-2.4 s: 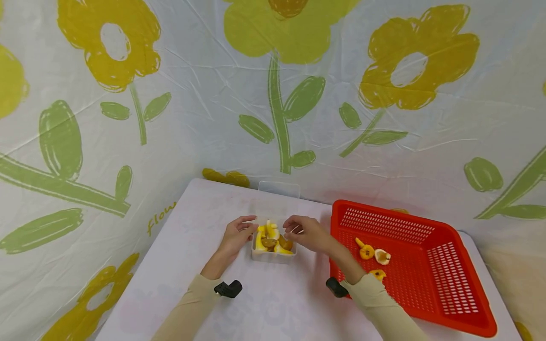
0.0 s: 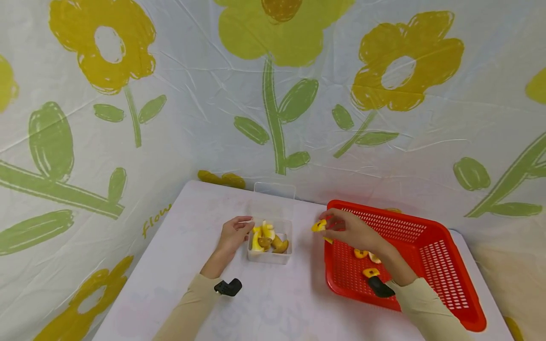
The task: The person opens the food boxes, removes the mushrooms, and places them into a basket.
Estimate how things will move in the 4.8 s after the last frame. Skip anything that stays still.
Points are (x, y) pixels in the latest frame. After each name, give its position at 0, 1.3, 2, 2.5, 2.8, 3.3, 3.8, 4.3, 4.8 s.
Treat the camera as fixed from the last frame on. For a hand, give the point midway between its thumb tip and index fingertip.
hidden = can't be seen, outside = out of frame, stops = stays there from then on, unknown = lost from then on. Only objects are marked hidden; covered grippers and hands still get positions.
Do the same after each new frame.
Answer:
yellow chanterelle mushroom: (322, 229) (347, 257) stops
right hand: (329, 229) (354, 255) (356, 255) (354, 246) (348, 237) (325, 227) (294, 230) (276, 238) (270, 239)

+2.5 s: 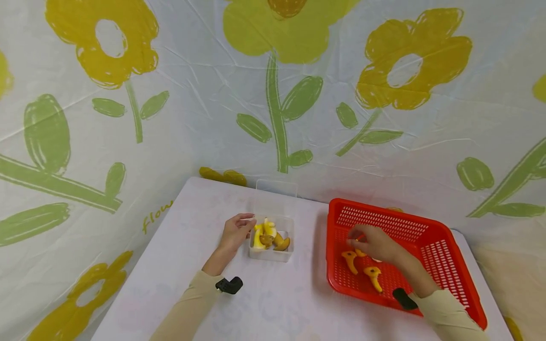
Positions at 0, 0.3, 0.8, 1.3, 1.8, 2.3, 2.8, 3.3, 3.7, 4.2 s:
thick brown-capped mushroom: (266, 240) (266, 240) (266, 240) (266, 240) (266, 240) (267, 236) (272, 232) (275, 236) (280, 237) (287, 237)
right hand: (356, 244) (351, 235) (327, 225) (296, 227) (278, 235) (272, 237) (276, 229) (286, 228) (294, 230) (306, 232)

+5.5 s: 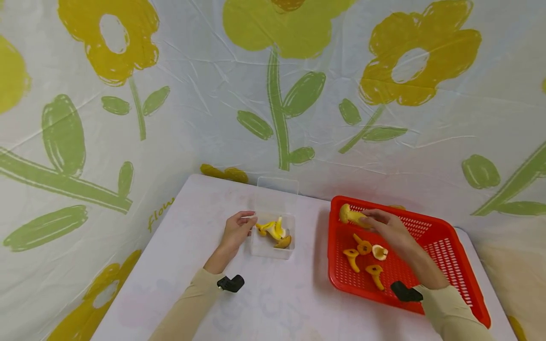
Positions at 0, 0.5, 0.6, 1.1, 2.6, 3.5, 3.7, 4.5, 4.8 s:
thick brown-capped mushroom: (352, 216) (348, 225) (347, 229) (349, 237) stops
right hand: (369, 216) (363, 228) (362, 230) (363, 232) (299, 222) (279, 233) (280, 233) (292, 228) (298, 227)

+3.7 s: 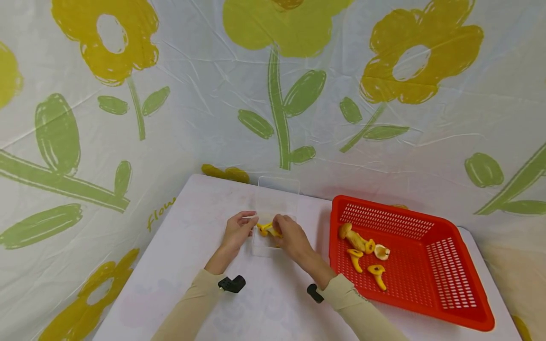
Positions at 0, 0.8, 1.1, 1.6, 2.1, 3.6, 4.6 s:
yellow chanterelle mushroom: (276, 229) (279, 224) (285, 225) (317, 223) (348, 236) (346, 264) (346, 264)
right hand: (281, 233) (293, 228) (299, 227) (330, 227) (358, 240) (352, 241) (313, 215)

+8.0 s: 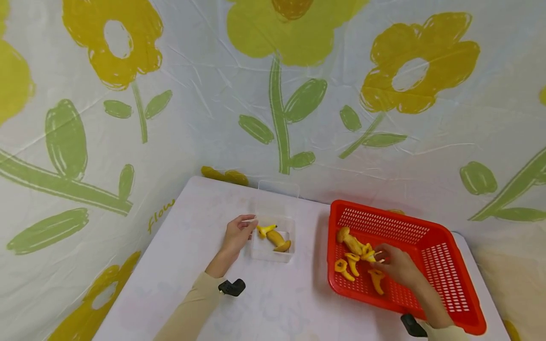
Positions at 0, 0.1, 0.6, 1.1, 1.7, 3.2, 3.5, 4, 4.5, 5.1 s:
white-capped mushroom with yellow stem: (369, 257) (368, 258) (367, 268) stops
thick brown-capped mushroom: (278, 241) (278, 241) (278, 241) (278, 241) (278, 241) (271, 238) (272, 235) (281, 235) (302, 229) (346, 231)
right hand: (381, 259) (380, 261) (375, 259) (354, 243) (313, 228) (280, 236) (279, 238) (287, 230) (312, 223) (358, 225)

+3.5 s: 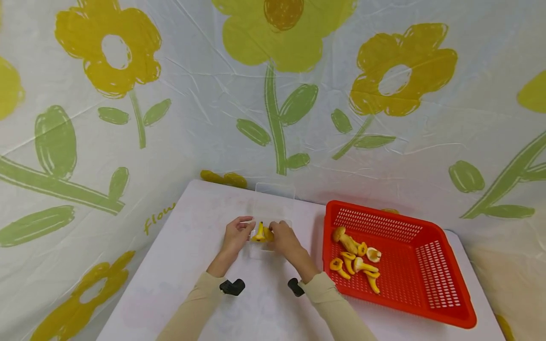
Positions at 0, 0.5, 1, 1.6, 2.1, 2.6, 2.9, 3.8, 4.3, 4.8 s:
thick brown-capped mushroom: (270, 234) (277, 234) (298, 227) (339, 229) (373, 240) (389, 245) (395, 251) (389, 268) (389, 268) hidden
right hand: (277, 237) (284, 230) (308, 222) (351, 223) (384, 233) (402, 240) (409, 245) unknown

